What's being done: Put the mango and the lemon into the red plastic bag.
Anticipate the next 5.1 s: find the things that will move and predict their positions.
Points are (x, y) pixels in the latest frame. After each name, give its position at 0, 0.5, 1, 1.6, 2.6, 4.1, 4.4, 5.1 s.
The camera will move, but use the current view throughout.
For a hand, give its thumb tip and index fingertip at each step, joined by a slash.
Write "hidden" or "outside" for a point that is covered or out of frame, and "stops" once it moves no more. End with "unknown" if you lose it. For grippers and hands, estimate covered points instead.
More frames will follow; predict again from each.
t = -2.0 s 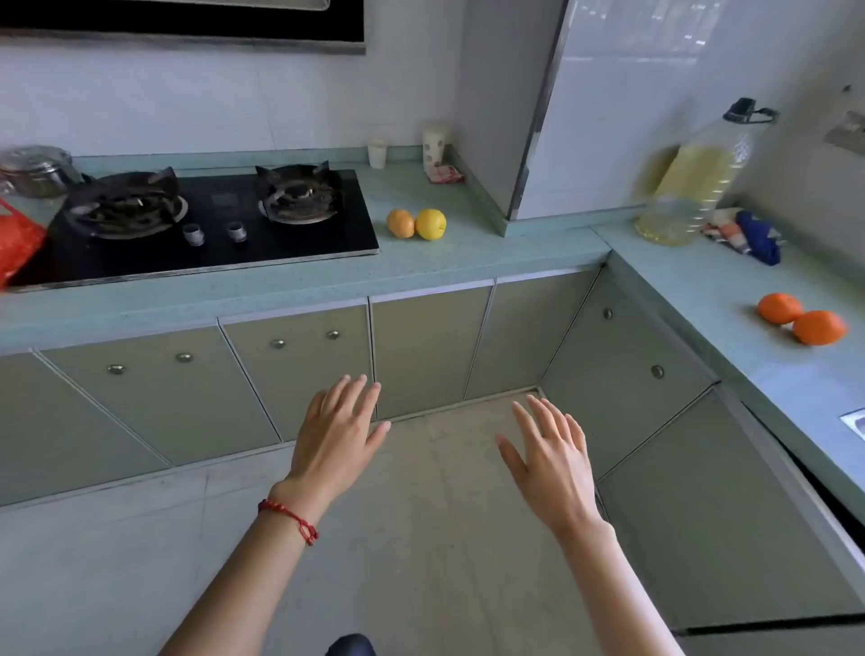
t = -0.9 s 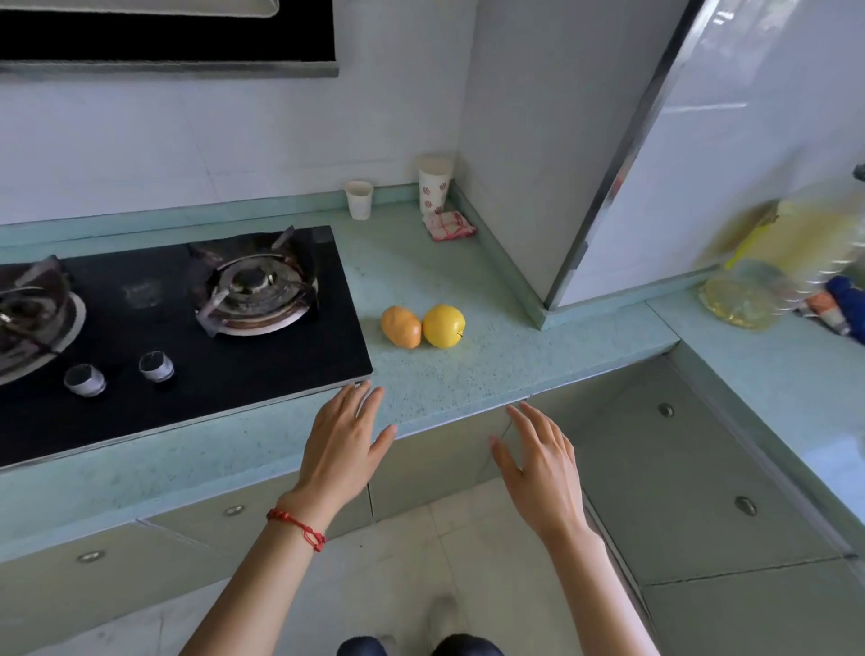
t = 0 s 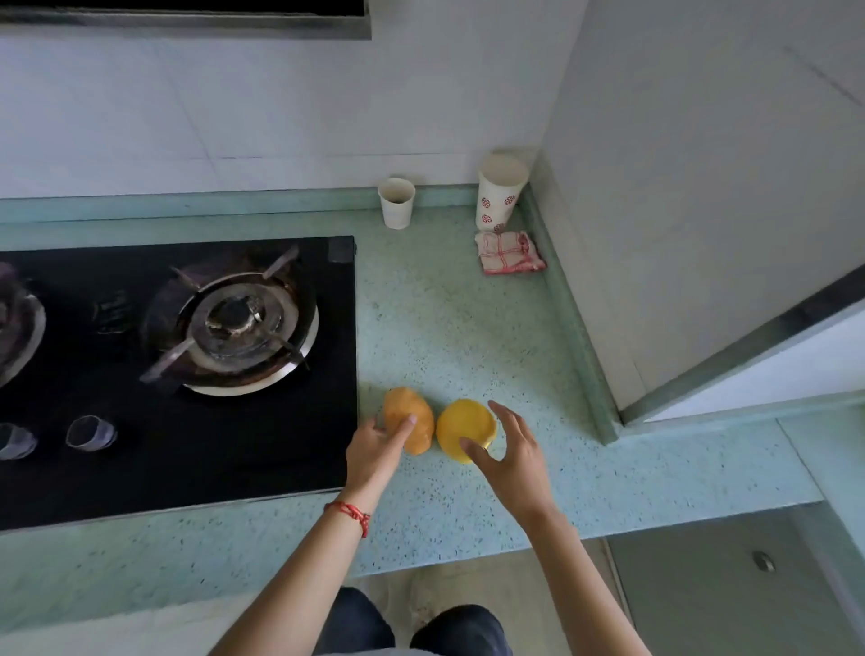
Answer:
orange-yellow mango: (408, 419) (410, 420) (379, 434) (219, 564) outside outside outside outside
yellow lemon: (465, 429) (468, 426) (461, 424) (304, 501) outside outside outside outside
left hand: (415, 412)/(397, 427) (430, 405)/(407, 406) (393, 424)/(369, 412) (220, 559)/(193, 554) outside outside outside outside
right hand: (461, 438)/(487, 397) (462, 423)/(486, 398) (464, 422)/(474, 402) (301, 505)/(306, 470) outside outside outside outside

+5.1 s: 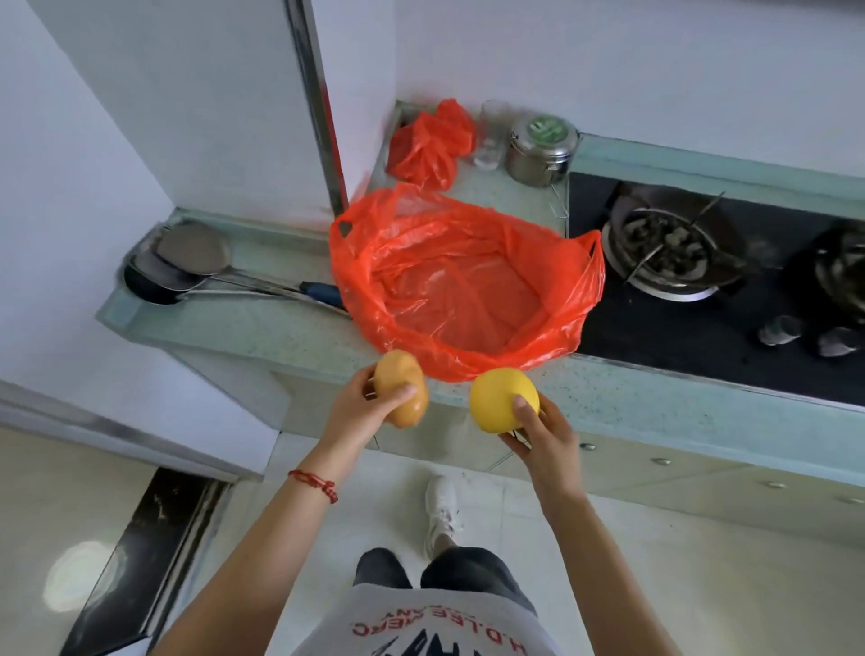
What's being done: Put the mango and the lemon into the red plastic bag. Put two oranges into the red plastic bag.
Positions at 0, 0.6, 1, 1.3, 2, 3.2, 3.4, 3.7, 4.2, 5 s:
orange-yellow mango: (401, 388) (436, 285) (444, 280) (446, 281) (445, 283) (445, 283) (445, 283) hidden hidden hidden
yellow lemon: (503, 400) (504, 287) (497, 287) (493, 286) (493, 290) (493, 290) (493, 290) (493, 290) hidden hidden
left hand: (418, 384)/(394, 366) (453, 275)/(431, 268) (464, 262)/(441, 265) (465, 259)/(440, 269) (454, 259)/(439, 238) (606, 538)/(619, 498) (659, 610)/(674, 564) outside/(729, 620) outside/(846, 642) outside
right hand: (515, 397)/(520, 387) (512, 276)/(521, 275) (499, 271)/(516, 275) (493, 265)/(513, 272) (501, 266)/(527, 259) outside outside outside outside outside

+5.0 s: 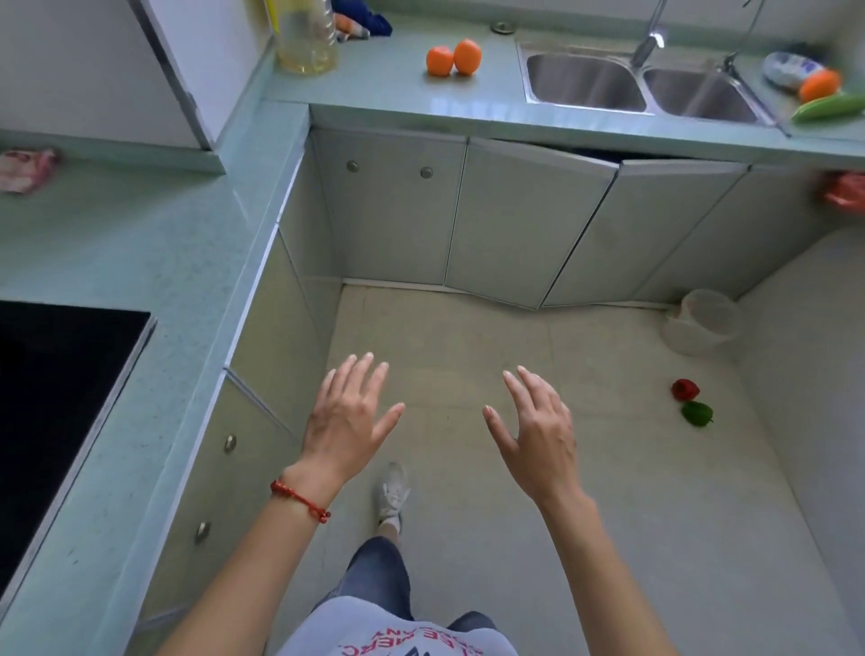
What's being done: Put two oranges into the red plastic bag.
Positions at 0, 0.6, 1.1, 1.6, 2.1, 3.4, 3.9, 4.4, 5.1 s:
orange with green stem: (439, 61) (439, 61) (439, 61) (439, 61) (439, 61) (448, 64) (503, 78) (586, 129) (626, 240)
orange: (466, 57) (466, 57) (466, 57) (466, 57) (466, 57) (484, 66) (539, 97) (604, 167) (575, 266)
left hand: (398, 403)/(376, 379) (414, 199)/(399, 198) (444, 95)/(427, 96) (436, 56)/(422, 55) (440, 43)/(427, 48) (451, 58)/(442, 58) (505, 71)/(502, 71) (587, 122)/(592, 123) (626, 228)/(645, 240)
right hand: (489, 407)/(507, 380) (479, 195)/(495, 191) (491, 101)/(504, 100) (476, 63)/(489, 61) (471, 52)/(484, 47) (482, 56)/(495, 63) (540, 88)/(552, 95) (607, 158)/(620, 170) (580, 253)/(579, 277)

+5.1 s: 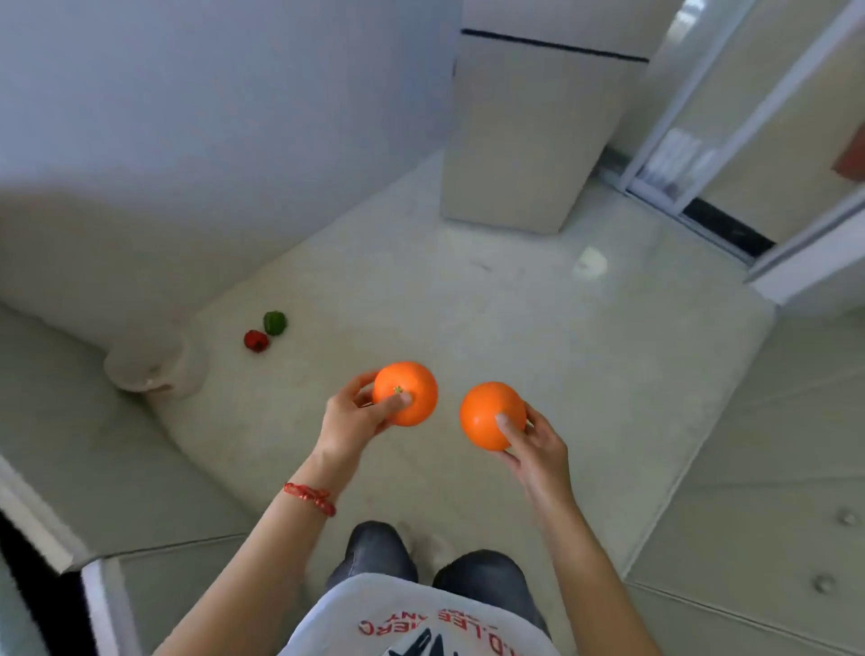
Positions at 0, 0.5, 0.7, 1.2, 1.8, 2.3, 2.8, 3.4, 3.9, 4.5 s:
orange with green stem: (406, 392) (566, 393) (619, 371) (697, 280) (758, 167) (853, 139) outside outside outside outside
orange: (492, 415) (649, 455) (700, 427) (773, 334) (817, 217) outside outside outside outside outside
left hand: (408, 396)/(390, 372) (581, 401)/(557, 370) (635, 373)/(611, 346) (711, 274)/(687, 259) (771, 158)/(751, 154) outside/(845, 126) outside outside outside outside
right hand: (497, 414)/(510, 398) (662, 453)/(673, 450) (717, 424)/(725, 422) (792, 325)/(795, 332) (834, 203)/(835, 216) outside outside outside outside outside

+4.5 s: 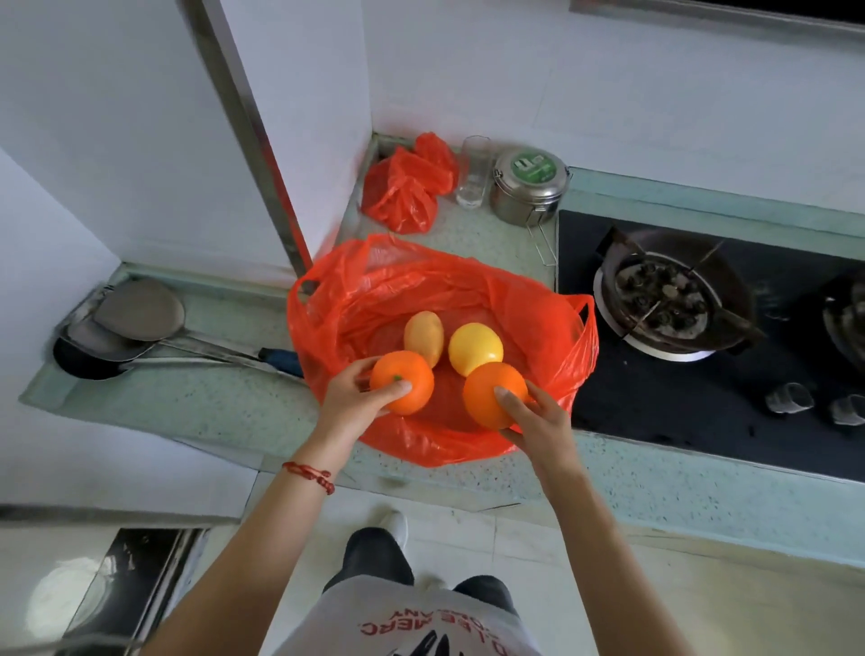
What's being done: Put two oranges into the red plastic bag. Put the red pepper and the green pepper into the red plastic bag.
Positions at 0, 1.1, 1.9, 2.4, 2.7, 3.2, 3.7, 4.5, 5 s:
orange: (495, 395) (463, 398) (465, 404) (465, 404) hidden hidden hidden hidden hidden
left hand: (409, 383)/(391, 359) (412, 380)/(398, 351) (529, 503)/(525, 465) outside outside outside outside unknown
right hand: (497, 388)/(513, 376) (458, 384)/(496, 374) (598, 552)/(631, 533) outside outside outside outside unknown

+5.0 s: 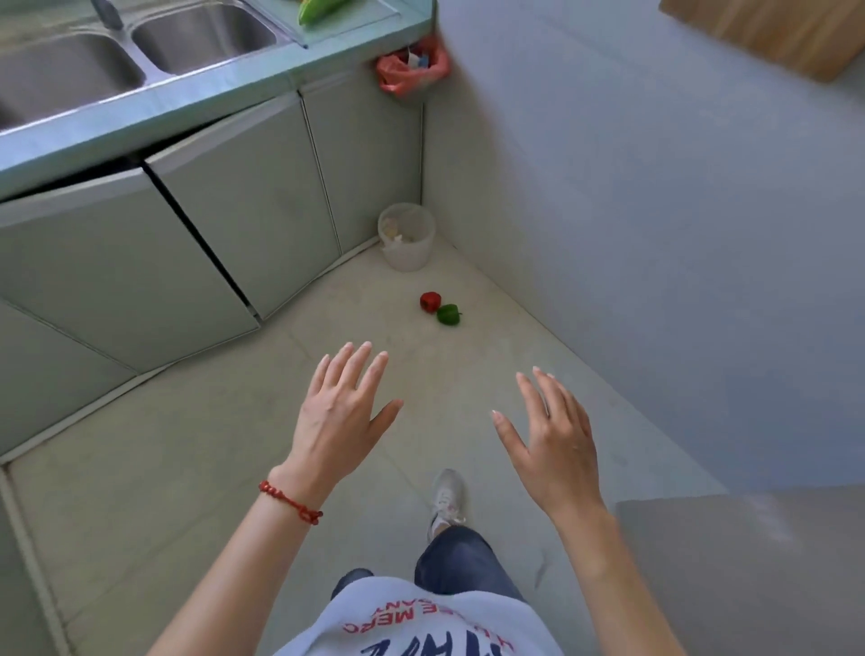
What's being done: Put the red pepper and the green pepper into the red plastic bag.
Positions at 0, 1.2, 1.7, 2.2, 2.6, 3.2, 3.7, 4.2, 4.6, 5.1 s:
red bell pepper: (430, 302) (430, 302) (430, 302) (430, 302) (430, 302) (432, 301) (432, 289) (421, 270) (410, 240) (399, 166)
green bell pepper: (449, 315) (449, 315) (449, 315) (449, 315) (449, 315) (447, 313) (454, 300) (464, 273) (457, 234) (454, 168)
left hand: (402, 386)/(377, 369) (442, 155)/(428, 148) (447, 201)/(433, 204) (433, 263)/(428, 258) (428, 285)/(419, 285) (435, 299)/(427, 298) (433, 287)/(427, 289) (422, 268)/(417, 271) (411, 237)/(404, 242) (401, 161)/(393, 170)
right hand: (497, 403)/(517, 384) (489, 154)/(502, 156) (476, 212)/(482, 207) (456, 270)/(457, 263) (449, 301)/(451, 291) (446, 317)/(449, 304) (453, 301)/(459, 292) (463, 273)/(468, 266) (455, 235)/(461, 227) (452, 167)/(460, 159)

